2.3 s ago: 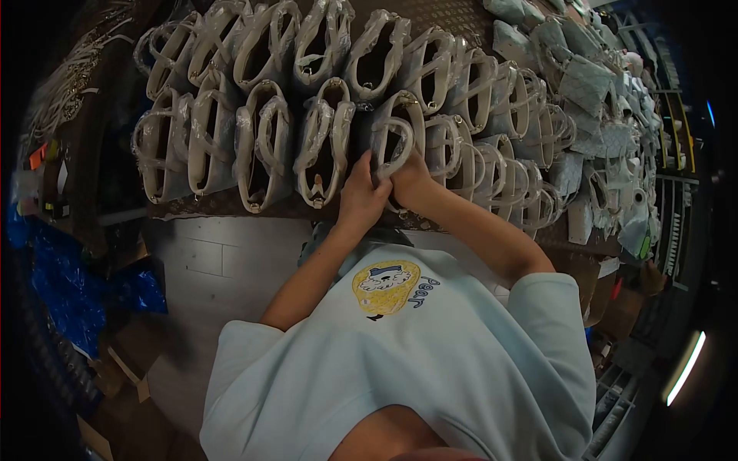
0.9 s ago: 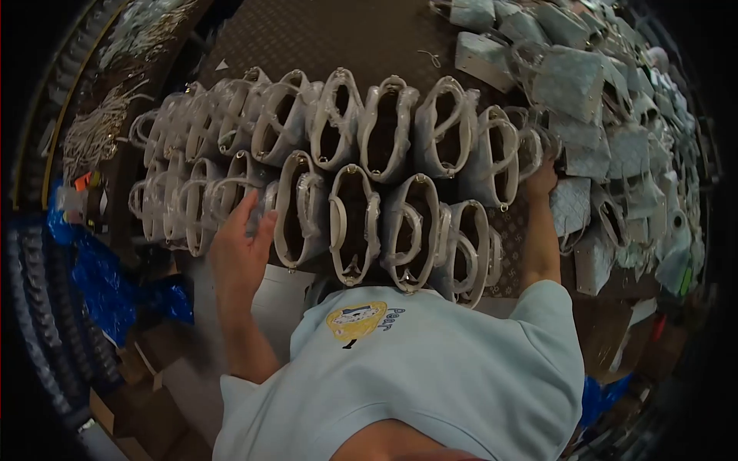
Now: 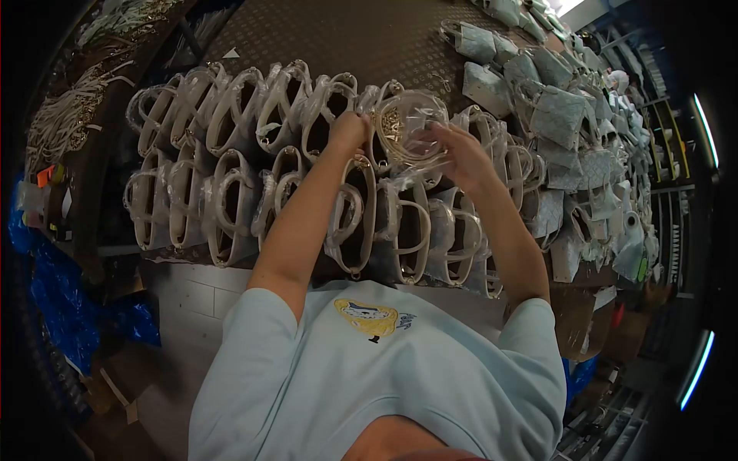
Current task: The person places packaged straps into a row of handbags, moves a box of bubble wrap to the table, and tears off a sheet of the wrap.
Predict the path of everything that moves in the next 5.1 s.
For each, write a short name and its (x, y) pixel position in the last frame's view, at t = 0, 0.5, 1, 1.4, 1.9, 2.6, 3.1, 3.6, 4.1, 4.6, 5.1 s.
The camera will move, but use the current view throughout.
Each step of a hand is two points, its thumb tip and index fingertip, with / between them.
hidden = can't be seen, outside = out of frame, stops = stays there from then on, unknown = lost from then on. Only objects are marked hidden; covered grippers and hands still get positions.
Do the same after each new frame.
coiled strap in clear packet: hidden hidden hidden hidden (542, 169) (566, 190) (326, 119) (340, 123) hidden hidden hidden
pale handbag with wrapped handles: (375, 121) (381, 120) (386, 120) (386, 116) stops
pale handbag with wrapped handles: (327, 115) (327, 115) (327, 115) (327, 115) (327, 115) (327, 115) (337, 91) (339, 114) (341, 108) (349, 113) (339, 114)
left hand: (364, 116)/(367, 132) (374, 134)/(371, 139) (377, 133)/(374, 141) (370, 129)/(366, 130) (399, 130)/(376, 114) (262, 127)/(246, 108) (313, 110)/(308, 124) (303, 112)/(307, 121) (313, 109)/(315, 117) (313, 107)/(314, 116) (315, 103)/(315, 108)
right hand: (437, 123)/(426, 125) (389, 133)/(392, 116) (393, 157)/(389, 151) (386, 153)/(380, 143) (569, 165)/(577, 159) (580, 179)/(573, 185) (344, 87)/(333, 100) (335, 104)/(350, 103) (321, 121)/(318, 118) (335, 132)/(338, 133) (326, 105)/(327, 106)

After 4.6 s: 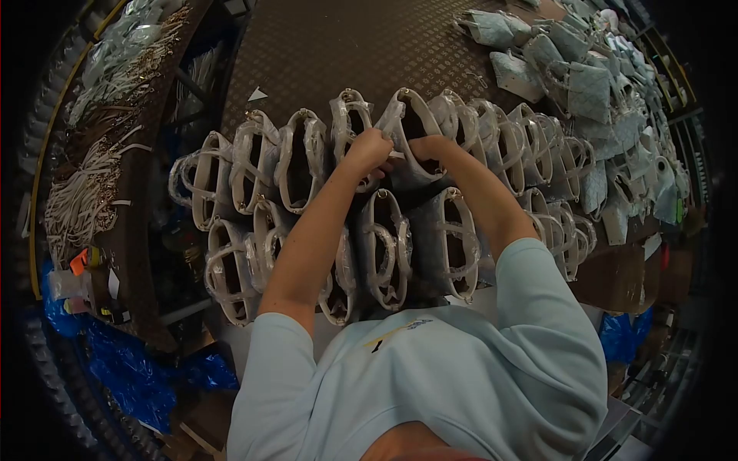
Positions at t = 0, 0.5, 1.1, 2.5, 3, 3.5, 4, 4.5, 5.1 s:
coiled strap in clear packet: hidden hidden (579, 149) (492, 317) (435, 234) (396, 264) hidden hidden hidden
pale handbag with wrapped handles: (383, 249) (383, 249) (383, 249) (383, 249) (378, 259) (383, 249) (383, 236) (388, 233) (385, 248)
left hand: (389, 143)/(389, 150) (393, 139)/(388, 142) (426, 188)/(375, 171) (386, 319)/(389, 307) (381, 290)/(356, 260) (388, 279)/(375, 271) (390, 280)/(372, 260) (387, 280)/(368, 258) (417, 292)/(415, 277)
right hand: (405, 158)/(404, 157) (393, 134)/(392, 134) (593, 147)/(591, 146) (492, 307)/(463, 306) (454, 233)/(431, 226) (409, 247)/(399, 223) (398, 268)/(377, 251) (397, 272)/(400, 266) (609, 162)/(609, 156)

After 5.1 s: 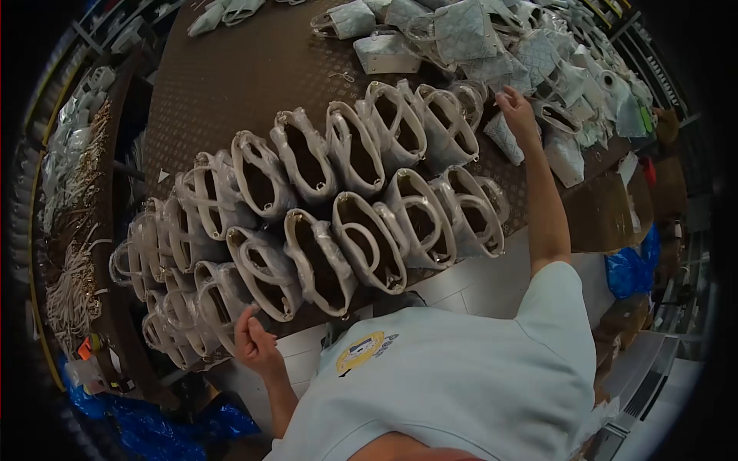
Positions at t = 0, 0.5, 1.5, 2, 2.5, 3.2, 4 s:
coiled strap in clear packet: (468, 101) (464, 93) (198, 273) (215, 185) (212, 199) hidden hidden
coiled strap in clear packet: hidden hidden (221, 341) (159, 295) (191, 248) (186, 242) (185, 231)
pale handbag with wrapped handles: (219, 194) (219, 194) (219, 194) (219, 194) (205, 176) (226, 182) (222, 181)
left hand: (251, 322)/(249, 309) (256, 330)/(247, 320) (204, 333)/(215, 297) (145, 280)/(153, 263) (186, 232)/(196, 220) (180, 235)/(184, 226) (176, 231)/(182, 223)
right hand: (497, 94)/(502, 87) (466, 98)/(473, 98) (196, 326)/(198, 277) (185, 158)/(188, 173) (195, 171)/(195, 187) (216, 177)/(220, 173) (221, 218)/(223, 211)

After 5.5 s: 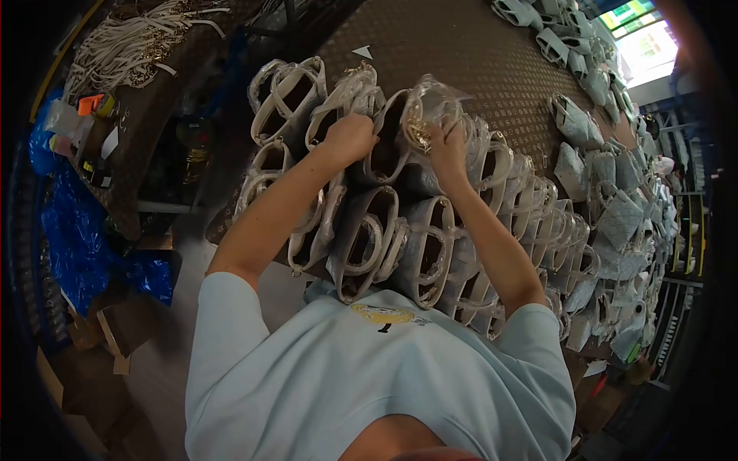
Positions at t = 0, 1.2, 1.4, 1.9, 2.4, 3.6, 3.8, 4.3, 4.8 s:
bunch of packaged straps: hidden hidden hidden hidden hidden (611, 327) (611, 327) (614, 313) (617, 321)
pale handbag with wrapped handles: (390, 136) (401, 134) (402, 133) (407, 132) (407, 132) hidden hidden hidden hidden
left hand: (374, 142)/(362, 136) (384, 137)/(379, 134) (385, 135)/(380, 132) (403, 143)/(404, 125) (473, 236)/(475, 208) (628, 334)/(627, 324) (632, 340)/(631, 333) (635, 331)/(633, 326) (632, 323)/(630, 318)
right hand: (432, 124)/(445, 118) (391, 157)/(387, 144) (385, 158)/(384, 152) (548, 225)/(539, 187) (601, 340)/(601, 328) (609, 337)/(614, 342) (617, 319)/(624, 323) (622, 315)/(618, 315) (623, 325)/(620, 324)

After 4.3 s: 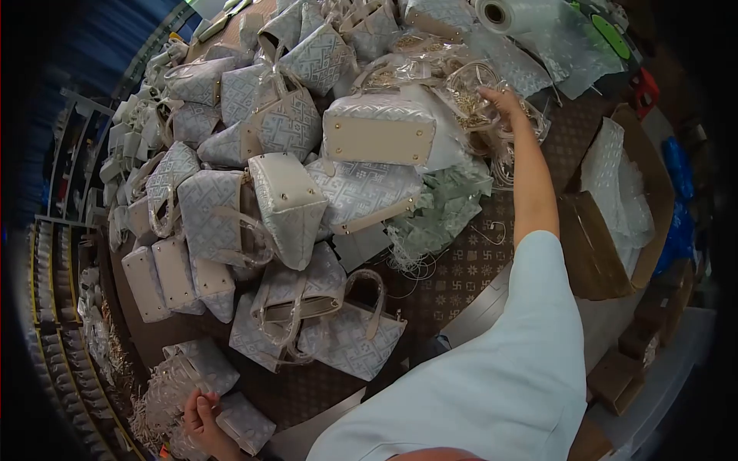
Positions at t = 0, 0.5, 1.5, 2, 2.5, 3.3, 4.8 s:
bunch of packaged straps: (477, 101) (482, 113) (386, 244) (373, 283) (370, 284) (358, 291) (273, 450)
small bunch of packaged straps: hidden hidden (522, 112) (520, 105) (524, 113) (524, 153) hidden
left hand: (196, 397)/(195, 388) (218, 352)/(220, 341) (377, 262)/(380, 230) (361, 301)/(364, 268) (359, 304)/(361, 275) (347, 311)/(349, 281) outside/(268, 445)
right hand: (481, 84)/(488, 86) (492, 102)/(494, 108) (459, 157)/(487, 112) (521, 96)/(519, 97) (523, 109)/(533, 113) (526, 151)/(522, 141) outside/(246, 450)

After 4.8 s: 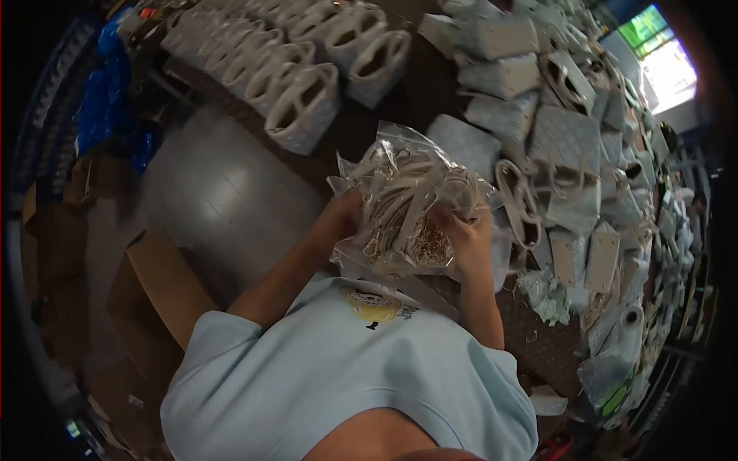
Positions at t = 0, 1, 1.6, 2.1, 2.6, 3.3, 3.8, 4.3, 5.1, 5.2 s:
bunch of packaged straps: (404, 205) (137, 159) (146, 114) (125, 85) (147, 45) (174, 19) (172, 24) stops
coiled strap in clear packet: hidden (143, 149) (142, 93) (161, 29) outside (176, 31) (189, 23) (205, 29) hidden hidden
pale handbag with wrapped handles: hidden (210, 39) (210, 39) (210, 39) (210, 39) (210, 39) (210, 39) (214, 35) (231, 45) (225, 45)
left hand: (366, 189)/(391, 189) (133, 170)/(144, 162) (139, 120)/(146, 120) (111, 91)/(123, 84) (133, 52)/(143, 43) (162, 23)/(175, 18) (159, 24)/(174, 23) (162, 26)/(174, 23) (156, 26)/(170, 24) (156, 27)/(169, 24)
right hand: (437, 211)/(440, 180) (134, 146)/(140, 140) (145, 82)/(147, 86) (162, 19)/(170, 17) outside (181, 24)/(185, 25) (191, 18)/(190, 22) (207, 24)/(210, 27) (219, 38)/(226, 34) (210, 39)/(218, 36)

